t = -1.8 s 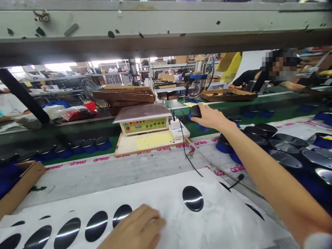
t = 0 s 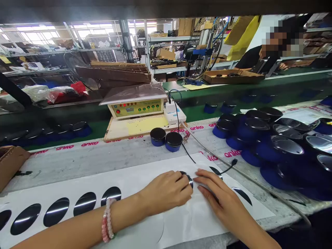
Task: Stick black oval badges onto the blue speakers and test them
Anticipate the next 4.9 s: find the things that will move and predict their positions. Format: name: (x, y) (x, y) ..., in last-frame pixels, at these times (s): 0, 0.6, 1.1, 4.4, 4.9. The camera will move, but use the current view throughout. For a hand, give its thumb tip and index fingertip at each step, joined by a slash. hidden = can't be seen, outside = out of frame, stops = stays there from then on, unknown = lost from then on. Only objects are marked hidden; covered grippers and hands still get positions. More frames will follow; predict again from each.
black charging cable: (191, 158) (191, 158) (191, 158) (191, 158) (203, 154)
left hand: (189, 195)/(185, 189) (195, 203)/(184, 186) (184, 179)/(184, 182) unknown
right hand: (201, 186)/(193, 180) (202, 187)/(194, 182) (201, 187)/(192, 180) (201, 154)/(197, 151) (245, 160)/(245, 163)

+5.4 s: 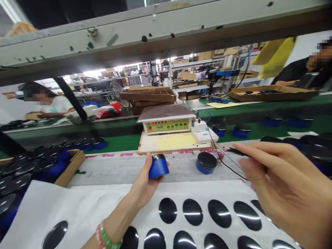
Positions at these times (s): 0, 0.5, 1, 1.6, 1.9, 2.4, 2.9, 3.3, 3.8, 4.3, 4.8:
blue speaker with black top: (158, 167) (165, 184) (168, 183) (168, 182) (168, 184) (148, 159) stops
blue speaker with black top: (206, 163) (206, 163) (206, 163) (206, 163) (206, 163) (206, 163) (205, 162) (194, 156) (199, 167) (204, 175) (207, 178)
black charging cable: (228, 176) (205, 167) (208, 169) (209, 166) (206, 167) (212, 146) (222, 148) (220, 146) (206, 140) (204, 145) (207, 144)
left hand: (150, 153)/(161, 157) (158, 173)/(167, 169) (175, 189)/(165, 167) (169, 189)/(177, 189) (175, 193)/(172, 187) (155, 162)/(149, 148) (211, 160)/(208, 149) (205, 164)/(192, 143) (212, 182)/(202, 153) (208, 188)/(220, 189) (230, 207)/(206, 149)

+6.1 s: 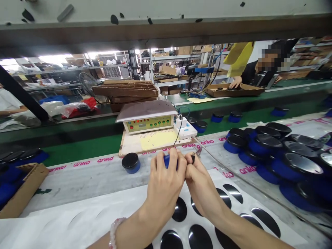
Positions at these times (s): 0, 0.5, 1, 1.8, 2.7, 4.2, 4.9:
blue speaker with black top: (174, 163) (179, 168) (178, 177) (183, 176) (146, 158) stops
blue speaker with black top: hidden hidden hidden hidden (210, 114) (182, 182) (186, 178)
black charging cable: (177, 137) (182, 136) (182, 141) (180, 142) (197, 154) (188, 145) (186, 146)
left hand: (172, 164)/(179, 154) (172, 173)/(179, 150) (174, 182)/(179, 152) (182, 178)/(181, 156) (148, 162)/(149, 153) (193, 200)/(184, 160) (186, 193)/(199, 199)
right hand: (183, 170)/(191, 166) (184, 169)/(197, 167) (188, 175)/(205, 182) (188, 180)/(201, 178) (204, 118)/(213, 117) (197, 179)/(192, 186) (203, 190)/(195, 194)

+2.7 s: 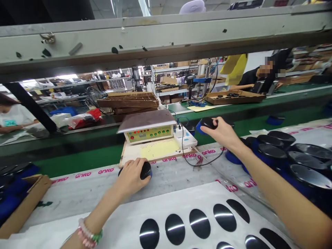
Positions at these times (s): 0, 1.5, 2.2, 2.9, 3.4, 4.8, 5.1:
blue speaker with black top: (205, 125) (173, 198) (179, 193) (162, 171) (155, 171) stops
blue speaker with black top: hidden (186, 133) (186, 133) (188, 126) (181, 166) (172, 199) (175, 207)
black charging cable: (196, 165) (182, 158) (181, 159) (196, 162) hidden (184, 157) (181, 157)
left hand: (147, 174)/(148, 164) (186, 217)/(175, 175) (178, 209)/(192, 216) (167, 176)/(169, 158) (181, 167)/(183, 147) (197, 231)/(189, 205) (199, 238)/(182, 217)
right hand: (201, 129)/(209, 128) (190, 194)/(186, 202) (198, 206)/(189, 210) (189, 127)/(191, 124) (187, 155)/(195, 145) (196, 199)/(189, 202) (196, 210)/(188, 205)

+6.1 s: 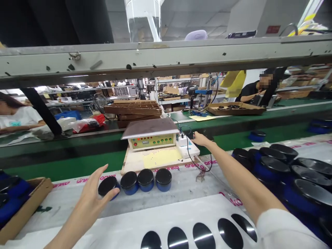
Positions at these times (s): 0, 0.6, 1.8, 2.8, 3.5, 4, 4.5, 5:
blue speaker with black top: (190, 135) (190, 210) (188, 199) (179, 175) hidden hidden (178, 172) (178, 172)
blue speaker with black top: (218, 140) (218, 140) (218, 140) (201, 136) (182, 169) (172, 184) (194, 205) (198, 214)
black charging cable: (202, 169) (205, 183) (198, 171) (205, 157) (209, 185) (197, 163) (192, 165) (201, 179)
left hand: (115, 187)/(106, 169) (171, 164)/(200, 176) (192, 217)/(211, 212) (186, 186)/(184, 165) (183, 165)/(186, 155) (169, 172)/(178, 168) (207, 236)/(209, 201) (206, 248)/(205, 203)
right hand: (190, 137)/(191, 134) (213, 180)/(215, 190) (208, 210)/(205, 219) (203, 137)/(207, 137) (201, 160)/(208, 175) (196, 184)/(203, 197) (210, 198)/(205, 206) (213, 221)/(217, 238)

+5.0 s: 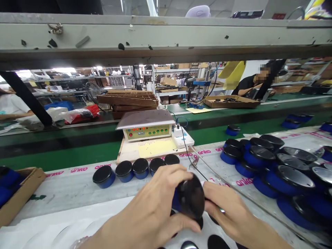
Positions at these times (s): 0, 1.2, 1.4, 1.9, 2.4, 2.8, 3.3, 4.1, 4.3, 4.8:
blue speaker with black top: (188, 195) hidden hidden hidden (188, 161) stops
blue speaker with black top: hidden (222, 170) (192, 176) (181, 174) (199, 189) (196, 190) (189, 196) (196, 194) (192, 190) (189, 197)
black charging cable: (193, 165) (206, 147) (228, 171) (210, 162) (194, 149) stops
left hand: (194, 224)/(195, 186) (199, 150)/(213, 156) (181, 149)/(204, 165) (187, 167)/(184, 152) (207, 209)/(211, 196) (204, 211)/(205, 202) (197, 210)/(195, 173) (190, 193)/(195, 170) (187, 192)/(197, 173) (208, 219)/(191, 167)
right hand: (201, 202)/(204, 215) (227, 171)/(231, 156) (233, 175)/(233, 185) (210, 184)/(209, 192) (205, 186)/(201, 191) (208, 192)/(208, 204) (207, 205)/(197, 175) (207, 198)/(197, 170) (206, 200)/(197, 171) (213, 223)/(199, 178)

